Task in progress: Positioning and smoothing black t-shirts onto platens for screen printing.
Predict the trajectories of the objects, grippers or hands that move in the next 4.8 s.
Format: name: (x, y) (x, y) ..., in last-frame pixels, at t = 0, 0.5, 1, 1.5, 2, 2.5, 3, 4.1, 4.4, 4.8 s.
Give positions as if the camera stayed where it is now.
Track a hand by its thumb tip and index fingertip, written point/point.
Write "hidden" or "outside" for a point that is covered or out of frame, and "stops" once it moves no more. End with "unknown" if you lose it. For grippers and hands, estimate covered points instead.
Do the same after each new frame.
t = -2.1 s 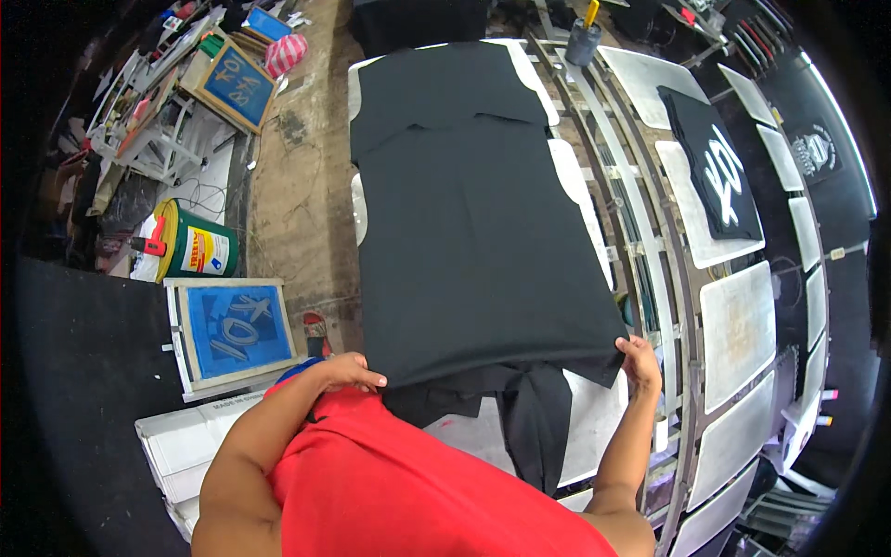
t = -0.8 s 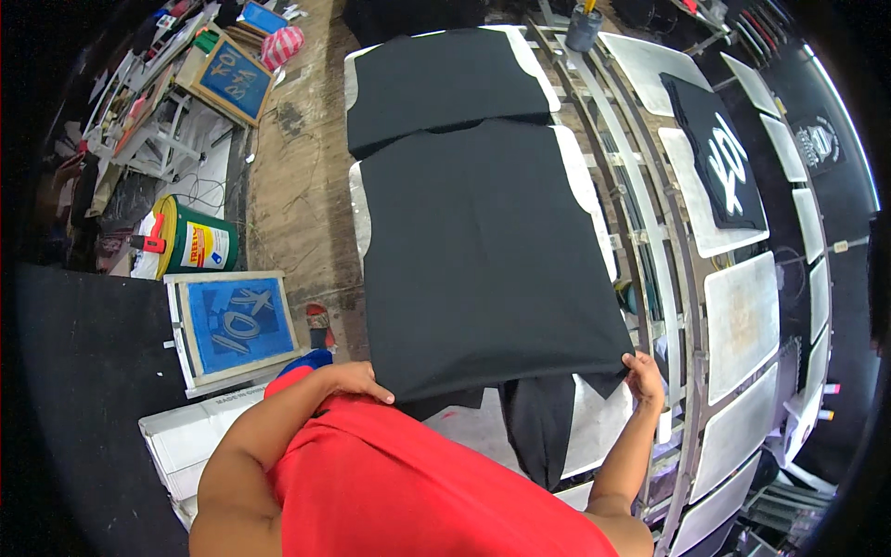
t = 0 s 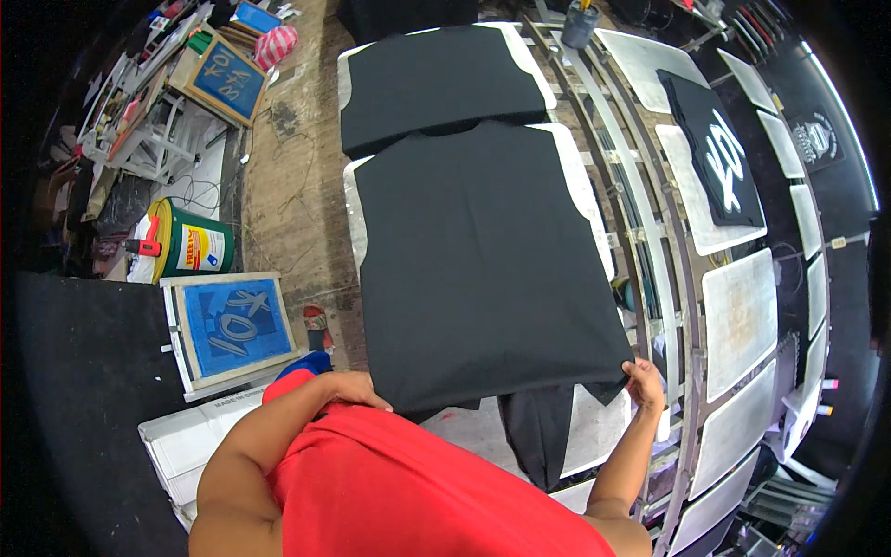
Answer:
black t-shirt panel: (482, 259) (483, 263) (482, 263) (480, 264) (483, 264) (484, 265) (468, 246) (469, 245) (472, 236) (473, 237)
left hand: (391, 412)/(378, 401) (391, 414)/(357, 404) (392, 414)/(361, 405) (391, 414)/(364, 408) (367, 321)/(372, 307) unknown
right hand: (625, 362)/(623, 365) (625, 367)/(620, 367) (625, 367)/(620, 367) (626, 366)/(622, 369) (623, 359)/(630, 352) (593, 321)/(596, 317) (512, 307)/(519, 297) (359, 352)/(374, 348) (351, 338)/(356, 341) (392, 353)/(390, 348)

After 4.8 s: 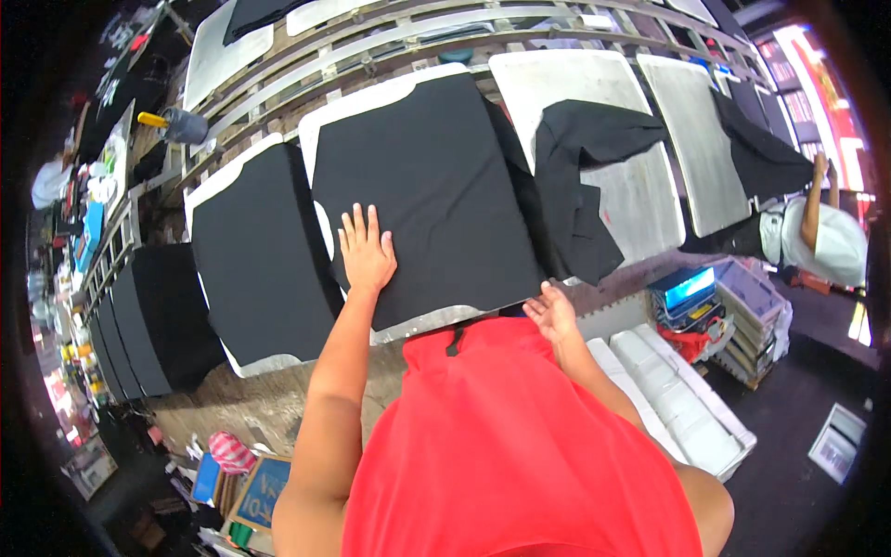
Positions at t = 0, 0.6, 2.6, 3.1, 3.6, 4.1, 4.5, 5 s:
left hand: (385, 229)/(371, 203) (384, 236)/(370, 209) (379, 332)/(381, 327) (312, 154)/(307, 151) (330, 136)/(319, 138) (324, 128)/(318, 132) (330, 168)/(320, 164) (316, 194)/(311, 199)
right hand: (547, 278)/(541, 282) (544, 285)/(535, 293) (552, 290)/(551, 291) (550, 185)/(549, 184) (464, 81)/(461, 71) (373, 110)/(367, 96) (330, 128)/(329, 120) (330, 126)/(331, 121)

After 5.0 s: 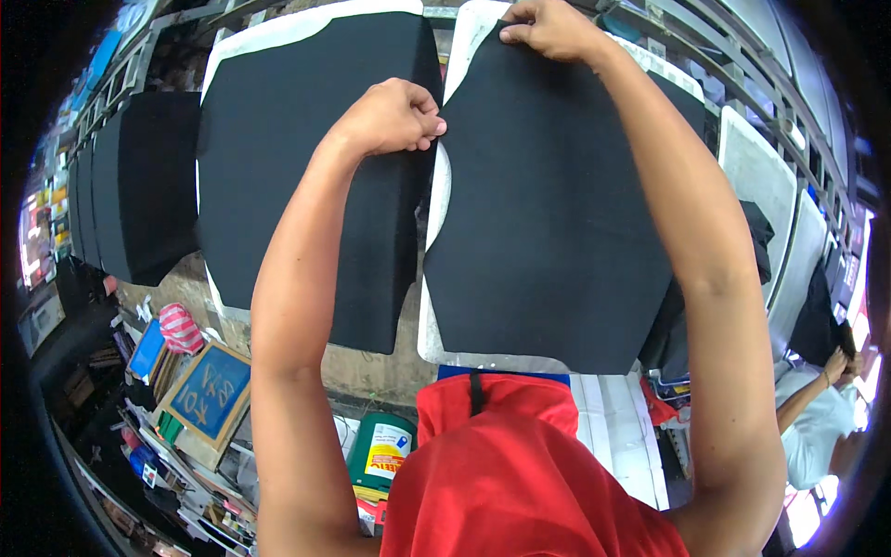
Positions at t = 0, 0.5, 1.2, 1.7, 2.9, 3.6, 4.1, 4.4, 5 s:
left hand: (439, 121)/(428, 124) (414, 148)/(413, 133) (422, 285)/(409, 244) (424, 252)/(410, 253) (404, 242)/(388, 235) (475, 40)/(468, 32) (470, 29)/(461, 24) (475, 32)/(469, 28) (482, 38)/(472, 18)
right hand: (507, 36)/(507, 29) (523, 19)/outside (626, 351)/(641, 337) (624, 353)/(619, 348) (626, 353)/(625, 361) (699, 110)/(693, 74) (698, 102)/(693, 84) (699, 108)/(697, 100) (699, 108)/(694, 100)

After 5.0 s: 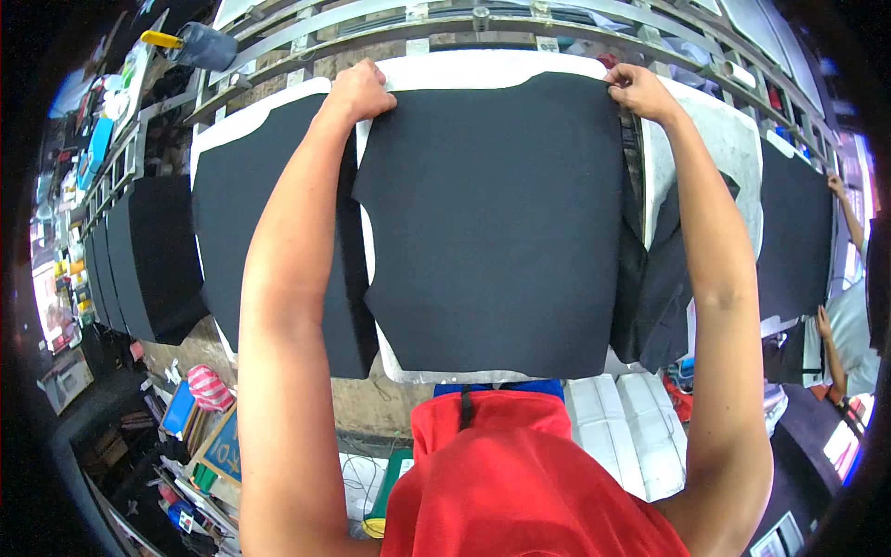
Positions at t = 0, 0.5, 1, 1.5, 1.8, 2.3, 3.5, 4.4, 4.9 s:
left hand: (387, 95)/(377, 79) (392, 93)/(393, 79) (501, 103)/(492, 89) (374, 96)/(367, 92) (372, 96)/(362, 95) (347, 102)/(342, 92) (366, 288)/(359, 286) (531, 306)/(537, 265) (487, 309)/(495, 265)
right hand: (613, 86)/(608, 79) (615, 95)/(611, 89) (611, 82)/(606, 75) (603, 76)/(603, 69) (598, 71)/(598, 63) (636, 124)/(640, 116) (609, 352)/(596, 347) (612, 327)/(628, 297) (519, 173)/(543, 128)

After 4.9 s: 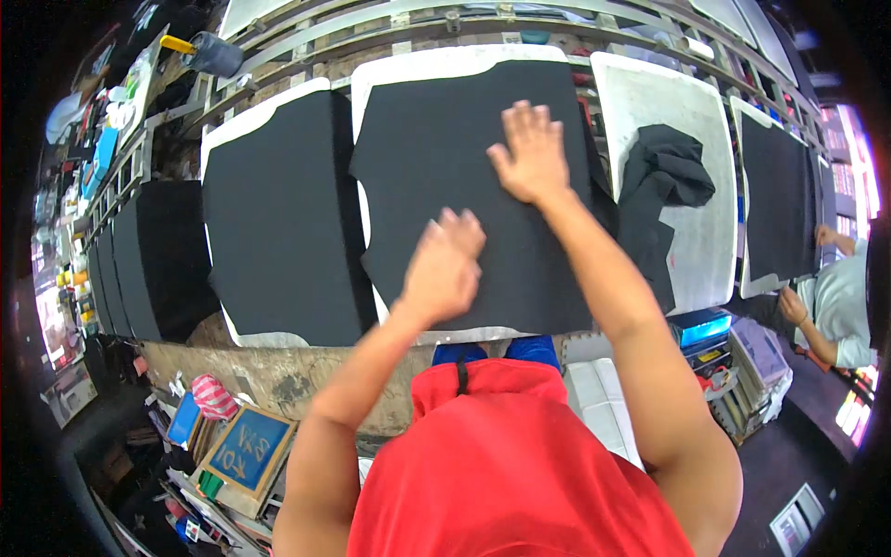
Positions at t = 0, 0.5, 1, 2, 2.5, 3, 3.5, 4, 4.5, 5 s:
left hand: (474, 265)/(478, 224) (468, 248)/(471, 204) (479, 345)/(486, 317) (507, 65)/(501, 59) (546, 124)/(549, 86) (523, 381)/(527, 376) (447, 270)/(448, 231) (442, 269)/(445, 230) (526, 374)/(548, 363) (538, 314)/(557, 282)
right hand: (494, 145)/(512, 106) (547, 141)/(568, 110) (529, 89)/(553, 62) (591, 403)/(605, 398) (594, 399)/(601, 397) (613, 311)/(614, 301) (573, 320)/(575, 323) (553, 315)/(548, 323) (606, 382)/(591, 391) (568, 315)/(559, 318)

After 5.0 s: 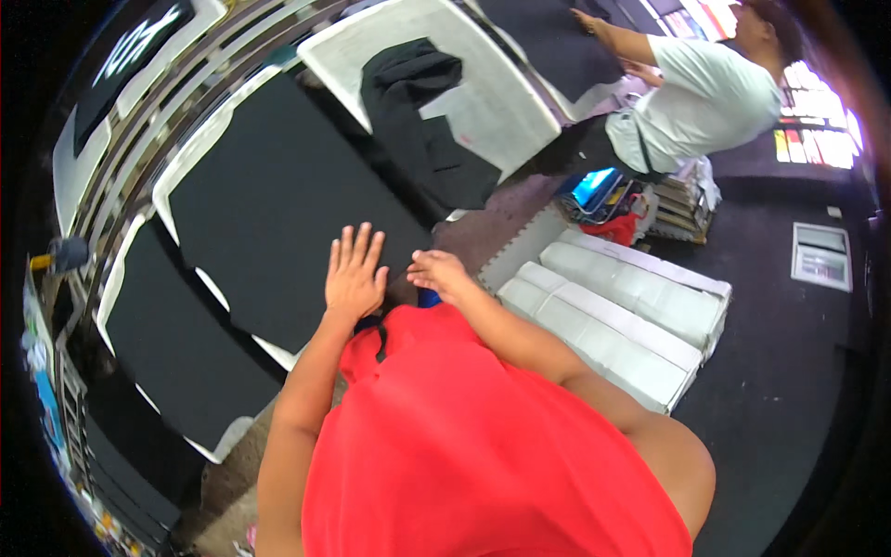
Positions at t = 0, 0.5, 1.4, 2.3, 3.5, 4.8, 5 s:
black t-shirt panel: (415, 118) (415, 118) (433, 107) (646, 197) (497, 125) outside outside
left hand: (384, 265)/(378, 229) (282, 193)/(262, 168) (371, 175)/(351, 154) (661, 250)/(689, 171) (435, 117)/(444, 128) unknown
right hand: (417, 248)/(416, 257) (431, 249)/(431, 252) (499, 181)/(504, 179) (711, 200)/(711, 176) (586, 126)/(570, 130) unknown

